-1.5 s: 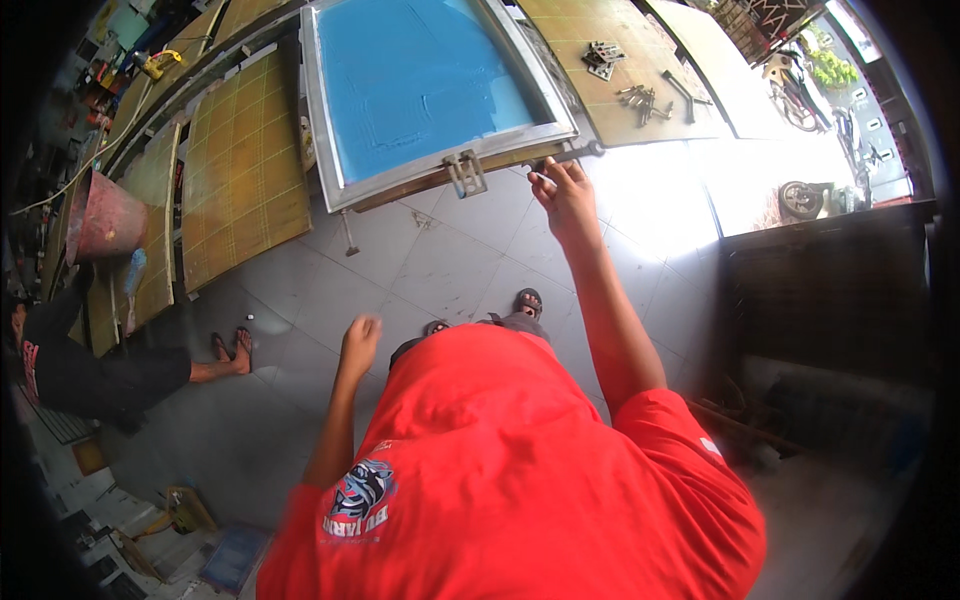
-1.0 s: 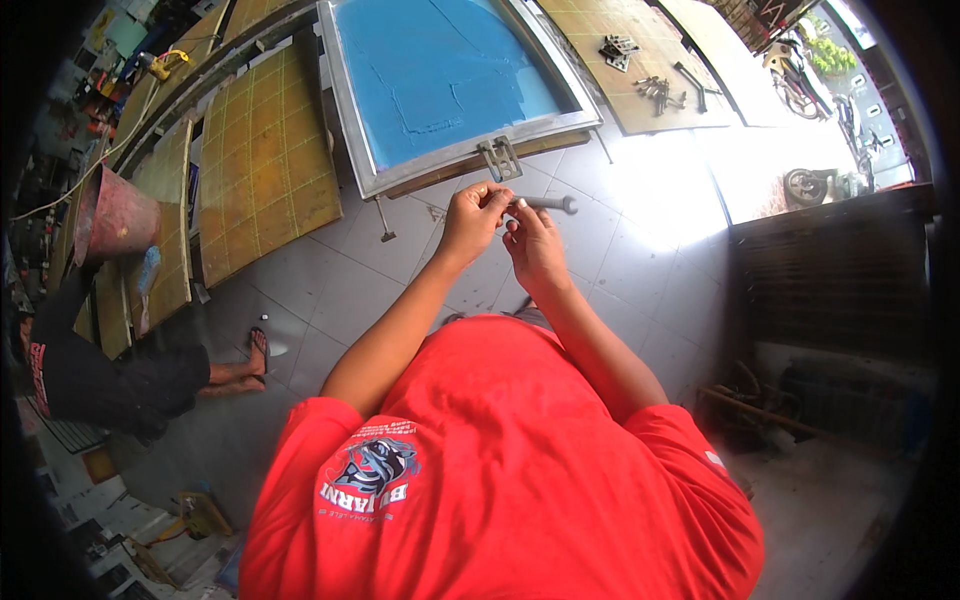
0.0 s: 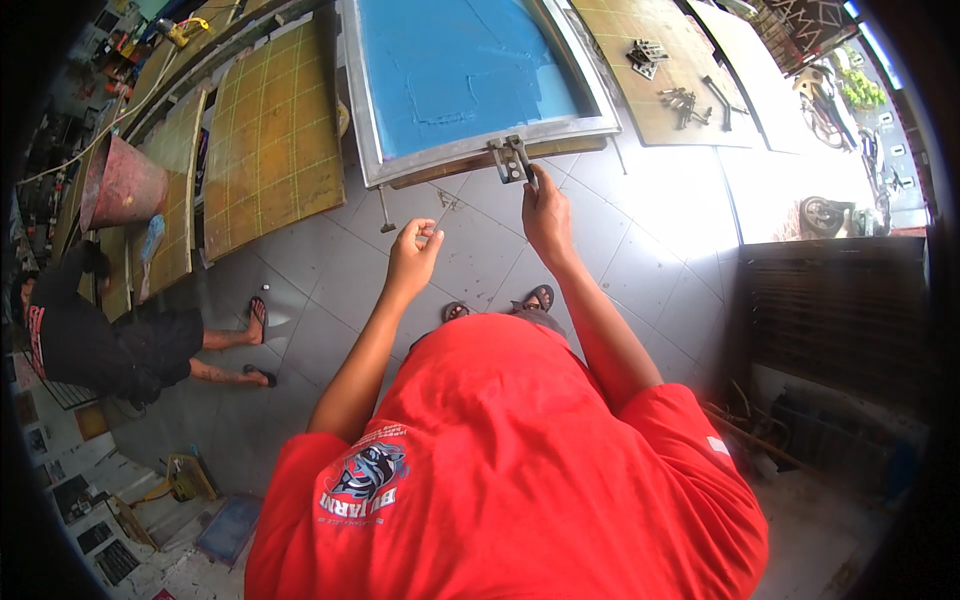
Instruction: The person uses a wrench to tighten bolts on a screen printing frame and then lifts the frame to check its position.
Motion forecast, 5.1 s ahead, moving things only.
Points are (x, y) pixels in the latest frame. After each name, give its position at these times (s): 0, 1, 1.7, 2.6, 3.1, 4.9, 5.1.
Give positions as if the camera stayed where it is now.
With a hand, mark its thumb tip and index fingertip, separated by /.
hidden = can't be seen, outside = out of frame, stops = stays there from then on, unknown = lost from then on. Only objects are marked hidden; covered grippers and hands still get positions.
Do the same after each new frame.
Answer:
steel open-end wrench: (525, 163) (525, 156) (527, 84) (512, 161) (501, 161) (490, 145) (512, 129)
left hand: (440, 233)/(432, 223) (460, 205)/(445, 159) (467, 205)/(441, 161) (468, 206)/(443, 158) (469, 206)/(443, 159) (459, 201)/(439, 161) (460, 199)/(441, 160)
right hand: (531, 186)/(534, 167) (534, 187)/(537, 160) (553, 78)/(522, 81) (514, 201)/(522, 173) (485, 201)/(504, 173) (521, 144)/(519, 139) (519, 141)/(532, 125)

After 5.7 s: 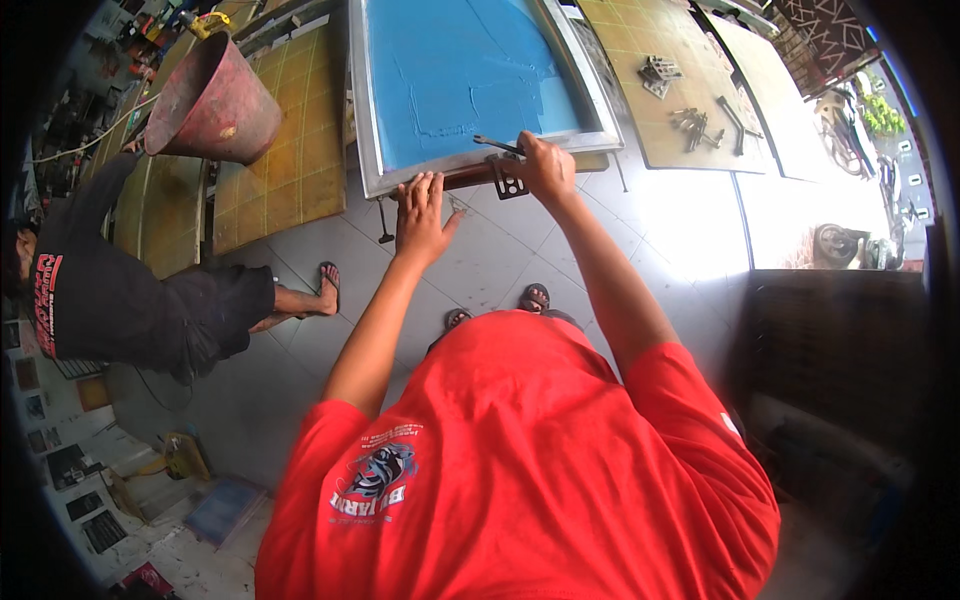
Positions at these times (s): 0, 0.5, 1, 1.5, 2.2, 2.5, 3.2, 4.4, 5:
steel open-end wrench: (501, 145) (493, 150) (480, 164) (484, 165) (611, 110) (620, 122) (524, 178) (521, 166) (505, 145)
right hand: (501, 161)/(526, 150) (501, 162)/(514, 157) (501, 159)/(502, 158) (509, 161)/(508, 159) (611, 127)/(613, 126) (615, 140)/(612, 138) (542, 201)/(539, 178) (536, 175)/(528, 161) (514, 131)/(513, 135)

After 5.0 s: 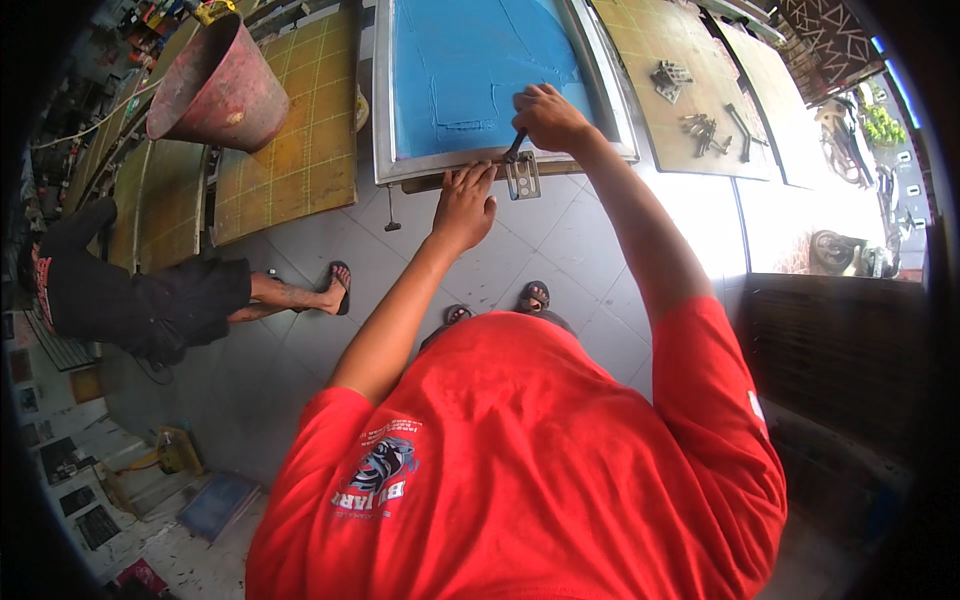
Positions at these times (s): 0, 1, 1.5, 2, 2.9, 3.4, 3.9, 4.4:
steel open-end wrench: (518, 142) (493, 159) (498, 158) (499, 161) (518, 152) (498, 159) (559, 143) (556, 168)
left hand: (489, 197)/(490, 168) (489, 205)/(490, 169) (490, 206)/(490, 169) (490, 206)/(489, 170) (396, 219)/(400, 222) (388, 220)/(397, 226) (386, 218)/(399, 227) (438, 234)/(449, 242)
right hand: (527, 129)/(526, 132) (515, 160)/(519, 161) (510, 162)/(515, 155) (509, 166)/(510, 154) (520, 164)/(531, 159) (520, 162)/(512, 156) (562, 162)/(567, 156) (533, 183)/(547, 193)

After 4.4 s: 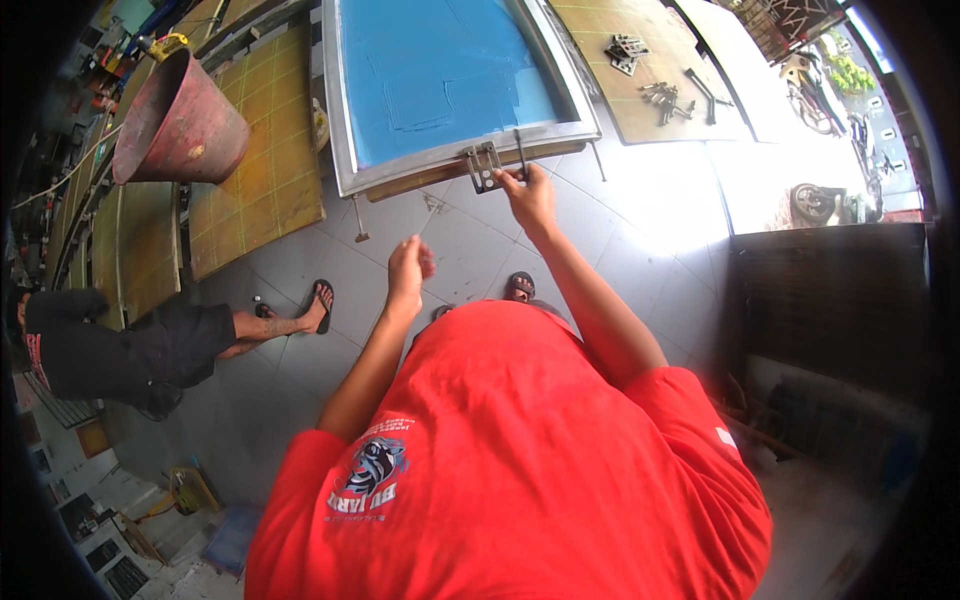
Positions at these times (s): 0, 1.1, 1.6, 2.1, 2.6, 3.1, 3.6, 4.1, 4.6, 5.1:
steel open-end wrench: (522, 156) (525, 143) (522, 141) (514, 155) (499, 145) (526, 157) (635, 140) (632, 137) (633, 134) (624, 155)
slotted metal bracket: (485, 168) (490, 167) (490, 167) (490, 167) (490, 167) (490, 163) (595, 142) stops
left hand: (411, 237)/(423, 244) (470, 189)/(468, 153) (471, 187)/(466, 152) (490, 199)/(468, 151) (485, 193)/(466, 149) (488, 191)/(470, 145) (487, 193)/(465, 146) (484, 192)/(462, 148) (475, 191)/(458, 150) (472, 188)/(455, 150)
right hand: (500, 174)/(516, 182) (523, 163)/(529, 168) (531, 167)/(535, 163) (529, 172)/(532, 167) (517, 172)/(518, 167) (507, 173)/(520, 181) (608, 152)/(614, 157) (614, 153)/(614, 146) (618, 145)/(617, 142) (605, 154)/(600, 150)

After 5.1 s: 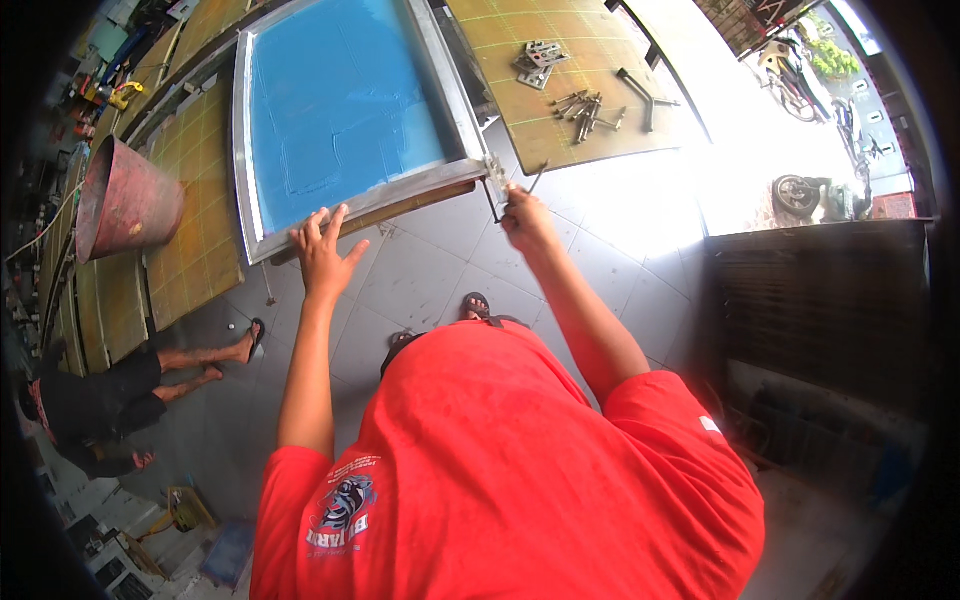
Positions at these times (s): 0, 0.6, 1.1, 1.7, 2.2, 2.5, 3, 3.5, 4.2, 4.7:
steel open-end wrench: (534, 181) (585, 76) (492, 134) (344, 255) (272, 250) (258, 261) (258, 264) (248, 239) hidden hidden
blue screen printing frame: (346, 114) (346, 114) (346, 114) (346, 114) (346, 114) (346, 114) (346, 114) (346, 114) (340, 134) (341, 131)
slotted metal bracket: (498, 178) (538, 70) stops
white cigarette: hidden hidden hidden hidden (262, 306) (254, 275) (255, 257) hidden hidden hidden
left hand: (365, 242)/(343, 207) (363, 244)/(340, 211) (351, 247)/(325, 217) (273, 288)/(257, 283) (269, 301)/(257, 291) (268, 287)/(253, 270) (258, 258)/(247, 241) (249, 235)/(260, 241) (231, 232)/(241, 255) (226, 229)/(239, 248)
right hand: (511, 183)/(506, 179) (559, 62)/(559, 62) (566, 111)/(560, 108) (364, 255)/(362, 249) (283, 239)/(284, 238) (264, 253)/(267, 250) (252, 247)/(241, 247) (279, 239)/(261, 209) (483, 125)/(493, 135) (484, 125)/(492, 136)

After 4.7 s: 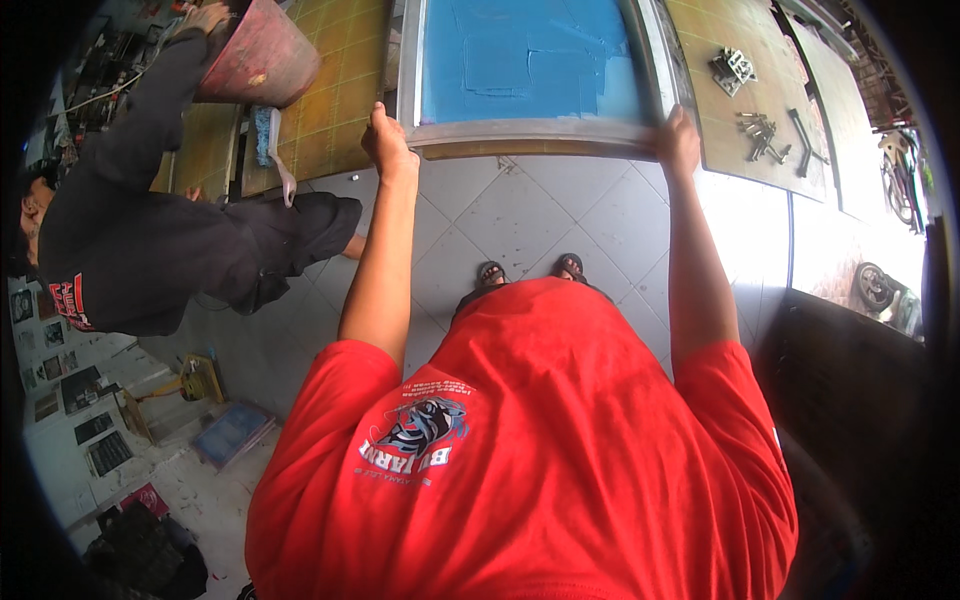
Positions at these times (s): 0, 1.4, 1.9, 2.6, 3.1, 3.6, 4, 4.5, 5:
white cigarette: hidden (697, 197) (687, 167) hidden hidden hidden hidden hidden hidden
left hand: (376, 106)/(386, 130) (713, 121)/(700, 142) (719, 127)/(705, 142) (725, 128)/(708, 128) (507, 124)/(492, 91) (382, 112)/(357, 117) (389, 100)/(391, 117) (395, 98)/(394, 118) (401, 100)/(396, 119)
right hand: (677, 106)/(674, 118) (704, 205)/(693, 197) (692, 167)/(675, 162) (718, 134)/(717, 131) (725, 146)/(726, 146) (735, 149)/(724, 150) (736, 143)/(724, 143) (737, 145)/(724, 141) (740, 128)/(721, 145)

